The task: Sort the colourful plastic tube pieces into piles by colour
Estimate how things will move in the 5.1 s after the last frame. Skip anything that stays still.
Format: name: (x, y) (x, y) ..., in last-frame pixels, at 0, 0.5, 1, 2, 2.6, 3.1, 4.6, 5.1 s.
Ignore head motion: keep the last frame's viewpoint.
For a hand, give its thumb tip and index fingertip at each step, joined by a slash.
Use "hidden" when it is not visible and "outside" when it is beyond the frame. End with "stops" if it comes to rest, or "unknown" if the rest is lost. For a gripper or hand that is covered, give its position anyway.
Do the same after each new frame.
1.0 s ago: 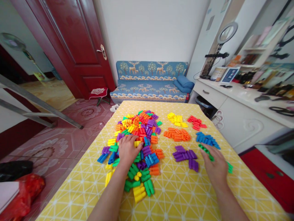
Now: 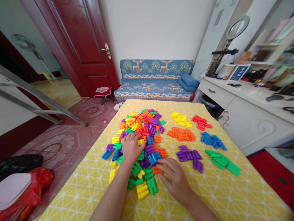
blue tube piece: (152, 159) (151, 161) (155, 164) (213, 135) hidden hidden hidden hidden
blue tube piece: (157, 157) (157, 157) (157, 157) (157, 157) (156, 166) (164, 174) (203, 135) (202, 135)
right hand: (164, 171)/(159, 163) (153, 166)/(149, 158) (157, 168)/(155, 160) (209, 133)/(213, 131) (155, 172)/(150, 164) (159, 167)/(156, 166) (199, 136)/(198, 132) (201, 134)/(198, 132)

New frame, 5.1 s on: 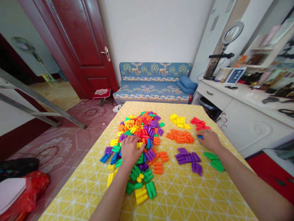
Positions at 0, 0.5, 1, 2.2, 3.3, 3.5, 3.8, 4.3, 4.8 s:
orange tube piece: (158, 168) (158, 168) (160, 168) (181, 131) hidden hidden hidden hidden hidden
orange tube piece: (164, 157) (164, 157) (164, 157) (164, 157) (172, 166) (176, 138) (171, 132) stops
purple tube piece: (150, 155) (150, 155) (150, 155) (150, 155) (150, 155) (150, 155) (150, 155) (150, 155) (148, 162)
right hand: (200, 136)/(197, 134) (155, 168)/(156, 149) (161, 173)/(158, 165) (182, 129)/(182, 130) (172, 168)/(165, 161) (175, 141)/(172, 134) (172, 133)/(169, 129) (155, 154)/(152, 150) (152, 164)/(146, 158)

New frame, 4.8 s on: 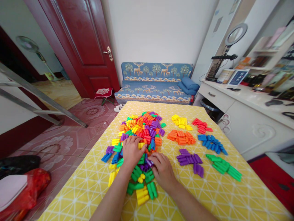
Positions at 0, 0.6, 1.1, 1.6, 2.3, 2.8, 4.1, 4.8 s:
purple tube piece: (150, 162) (158, 177) stops
orange tube piece: hidden (157, 159) (158, 161) (160, 154) (161, 154) (159, 159) (185, 136) hidden
orange tube piece: hidden (151, 161) (152, 159) (150, 153) (146, 149) (153, 156) stops
left hand: (145, 144)/(143, 140) (146, 144)/(143, 140) (146, 144)/(143, 140) (147, 145)/(147, 141) (148, 147)/(152, 147) (144, 146)/(144, 139) (144, 146)/(143, 142) (144, 146)/(143, 143)
right hand: (153, 165)/(147, 159) (159, 163)/(155, 158) (156, 165)/(155, 156) (159, 158)/(160, 148) (159, 157)/(158, 147) (156, 163)/(155, 151) (185, 136)/(187, 134) (157, 159)/(155, 154)

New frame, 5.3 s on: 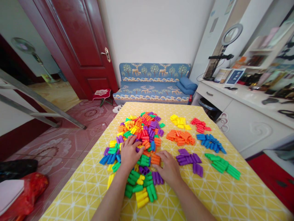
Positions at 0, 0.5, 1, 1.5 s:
orange tube piece: (155, 160) (172, 131) stops
right hand: (155, 162)/(155, 154) (169, 132)/(171, 128) (167, 130)/(166, 130) (159, 146)/(155, 137)

